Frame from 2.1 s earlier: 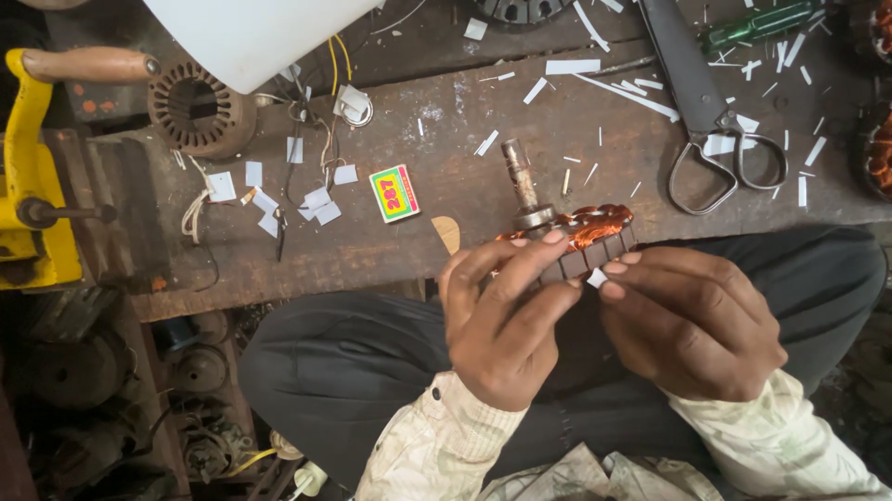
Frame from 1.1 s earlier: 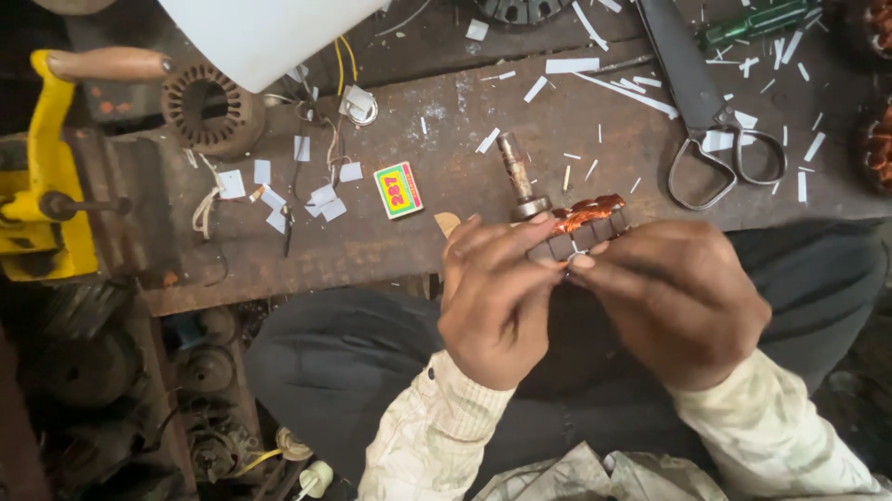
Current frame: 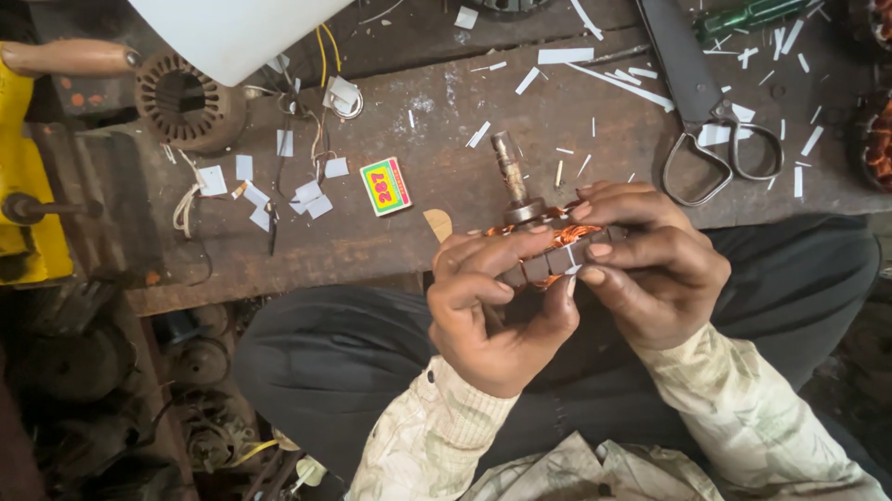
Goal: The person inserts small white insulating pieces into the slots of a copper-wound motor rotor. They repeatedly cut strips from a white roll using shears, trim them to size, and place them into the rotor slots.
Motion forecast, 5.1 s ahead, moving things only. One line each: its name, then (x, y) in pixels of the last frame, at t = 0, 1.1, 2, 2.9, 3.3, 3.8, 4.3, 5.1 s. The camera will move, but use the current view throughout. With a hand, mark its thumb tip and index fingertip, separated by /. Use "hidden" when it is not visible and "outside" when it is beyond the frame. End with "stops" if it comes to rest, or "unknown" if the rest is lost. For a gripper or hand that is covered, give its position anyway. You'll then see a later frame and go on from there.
copper-wound motor rotor with shaft: (549, 250) (569, 269) (561, 270) (562, 266) (561, 265) (567, 253) (556, 258) (555, 263)
large metal shears: (697, 97) (723, 81) (734, 393) (727, 397) (750, 396) (730, 78) (689, 85) (689, 85)
small white insulating piece: (571, 266) (623, 315) (613, 314) (618, 314) (611, 303) (601, 266) (592, 273) (591, 292)
left hand: (570, 278)/(496, 286) (623, 318)/(603, 293) (605, 311)/(595, 296) (609, 312)/(594, 294) (610, 301)/(593, 280) (599, 267)/(577, 235) (578, 276)/(565, 240) (583, 308)/(574, 274)
right hand: (579, 275)/(597, 253) (703, 88)/(746, 30) (761, 389)/(792, 398) (775, 430)/(780, 406) (785, 415)/(805, 408) (738, 48)/outside (593, 298)/(612, 253) (587, 321)/(615, 286)

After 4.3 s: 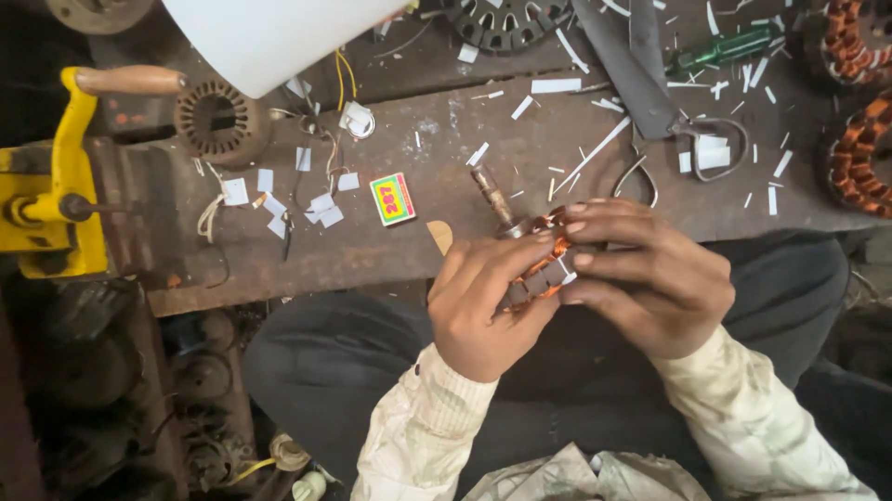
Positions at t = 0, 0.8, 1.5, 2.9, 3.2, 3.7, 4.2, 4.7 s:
copper-wound motor rotor with shaft: (537, 262) (541, 272) (537, 264) (558, 224) (558, 204) (549, 180) (554, 178) (546, 180)
large metal shears: (655, 111) (655, 111) (655, 111) (655, 111) (655, 111) (655, 111) (655, 111) (662, 128)
small white insulating piece: (566, 273) (567, 292) (569, 282) hidden hidden hidden hidden hidden
left hand: (556, 278)/(542, 242) (562, 309)/(550, 274) (564, 288)/(555, 263) (552, 246)/(544, 251) (557, 225)/(547, 222) (533, 200)/(545, 177) (547, 197)/(464, 131) (622, 293)/(642, 281)
right hand: (566, 295)/(582, 254) (564, 319)/(587, 286) (575, 300)/(597, 271) (568, 237)/(599, 240) (576, 209)/(599, 214) (580, 185)/(586, 167) (663, 158)/(712, 118) (663, 186)/(696, 116)

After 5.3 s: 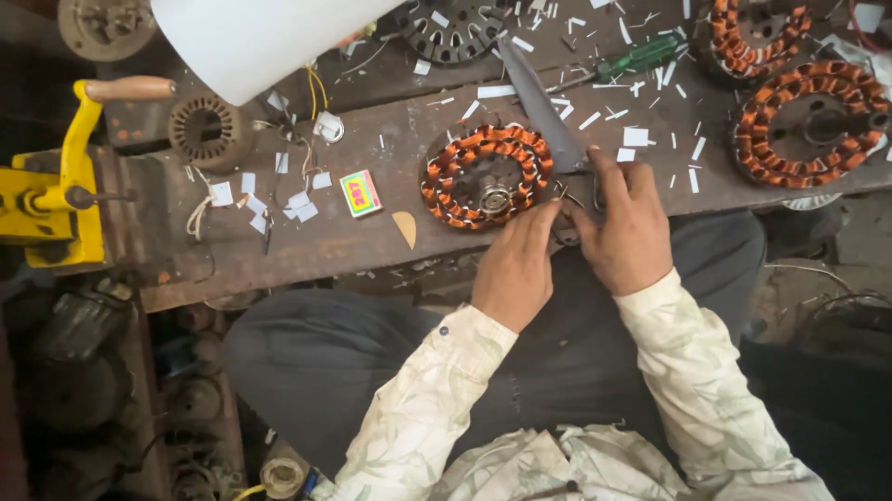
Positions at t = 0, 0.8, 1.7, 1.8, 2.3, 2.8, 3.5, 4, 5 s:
large metal shears: (571, 156) (723, 234) (606, 263) (611, 265) (601, 269) (628, 251) (626, 252) (654, 229) (612, 141)
white insulating paper strip: (626, 154) (626, 160) (614, 87) (593, 105) (636, 125) (656, 124) (650, 129) (556, 176) (556, 287)
left hand: (542, 246)/(553, 198) (609, 220)/(619, 171) (578, 115)/(574, 101) (557, 127)/(555, 122) (609, 145)/(601, 130) (636, 140)/(627, 121) (638, 147)/(629, 129) (551, 191)/(545, 152) (551, 295)/(553, 281)
right hand: (572, 208)/(596, 154) (691, 302)/(722, 234) (588, 319)/(594, 240) (595, 331)/(588, 246) (579, 314)/(593, 249) (597, 299)/(603, 245) (593, 298)/(603, 245) (620, 255)/(661, 219) (575, 292)/(581, 271)

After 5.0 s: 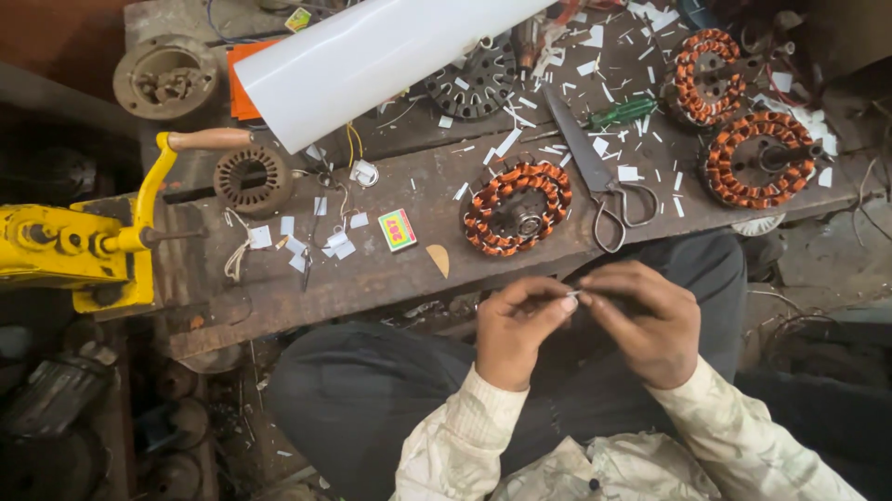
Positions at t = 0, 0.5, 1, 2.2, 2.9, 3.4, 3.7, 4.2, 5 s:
copper-wound motor rotor with shaft: (517, 206) (517, 206) (517, 206) (517, 206) (517, 206) (511, 193) (522, 204) (531, 229) (533, 232)
white insulating paper strip: (574, 294) (555, 295) (552, 296) (572, 304) (596, 250) (523, 170) (539, 200) (552, 233) (556, 236)
left hand: (566, 304)/(566, 291) (547, 296)/(547, 292) (544, 295)/(541, 293) (554, 298)/(554, 296) (531, 261)/(523, 252) (516, 189)/(499, 155) (523, 217)/(514, 201) (522, 239)/(527, 223) (525, 243)/(530, 228)
right hand: (589, 298)/(593, 279) (565, 306)/(570, 285) (558, 309)/(560, 293) (580, 316)/(583, 292) (596, 255)/(606, 236) (540, 176)/(537, 166) (547, 209)/(542, 203) (557, 231)/(561, 234) (557, 238)/(564, 241)

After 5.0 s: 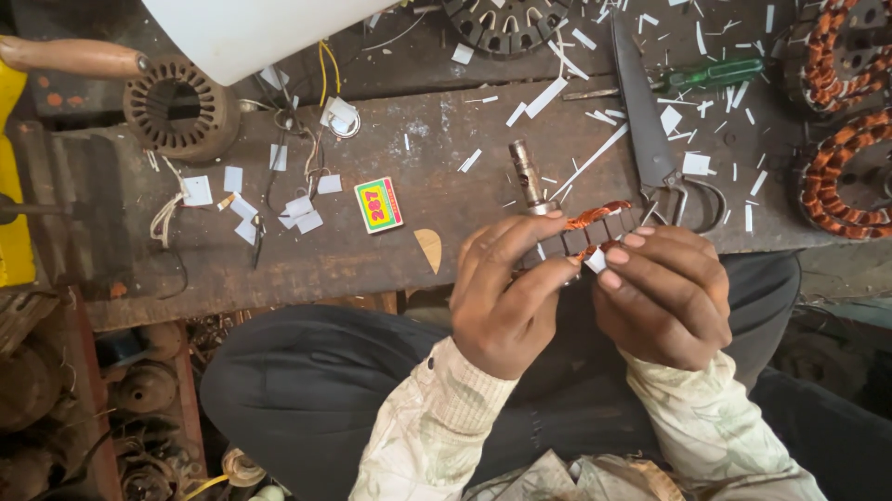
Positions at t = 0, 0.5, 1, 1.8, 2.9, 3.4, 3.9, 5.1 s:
copper-wound motor rotor with shaft: (564, 239) (564, 238) (566, 238) (565, 232) (556, 250) (563, 267) (553, 276) (511, 255)
white insulating paper strip: (596, 260) (596, 257) (596, 253) (598, 237) (578, 260) (599, 275) hidden (523, 260)
left hand: (553, 264)/(567, 257) (555, 263)/(567, 257) (556, 274)/(579, 252) (582, 256)/(572, 251) (577, 277)/(512, 259) (584, 293)/(550, 256) (574, 337)/(571, 292) (523, 319)/(479, 213)
right hand: (595, 258)/(608, 275) (604, 265)/(616, 256) (607, 262)/(617, 255) (615, 252)/(607, 242) (584, 264)/(612, 250) (606, 290)/(627, 261) (588, 333)/(621, 300) (545, 276)/(559, 220)

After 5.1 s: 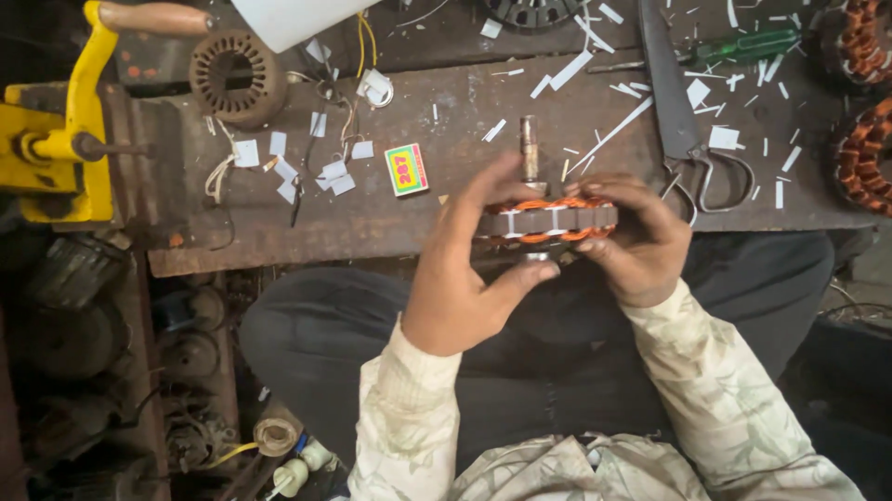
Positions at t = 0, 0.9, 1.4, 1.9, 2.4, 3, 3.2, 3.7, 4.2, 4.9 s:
copper-wound motor rotor with shaft: (544, 220) (576, 206) (586, 211) (580, 214) (575, 201) (573, 168) (572, 149) (563, 149) (545, 154) (532, 150)
large metal shears: (677, 132) (677, 132) (677, 132) (677, 132) (677, 132) (677, 132) (677, 132) (677, 132) (707, 127) (824, 249)
left hand: (553, 274)/(514, 163) (548, 228)/(522, 169) (588, 231)/(567, 176) (584, 229)/(562, 173) (576, 214)/(566, 203) (570, 178)/(568, 172) (573, 155)/(567, 148) (541, 138)/(530, 122) (534, 162)/(506, 127) (747, 221)/(760, 129)
right hand: (577, 245)/(593, 191) (604, 209)/(621, 166) (604, 210)/(628, 204) (609, 208)/(624, 214) (584, 214)/(606, 212) (607, 176)/(612, 171) (600, 160)/(615, 145) (666, 174)/(714, 119) (708, 191)/(754, 132) (814, 302)/(819, 241)

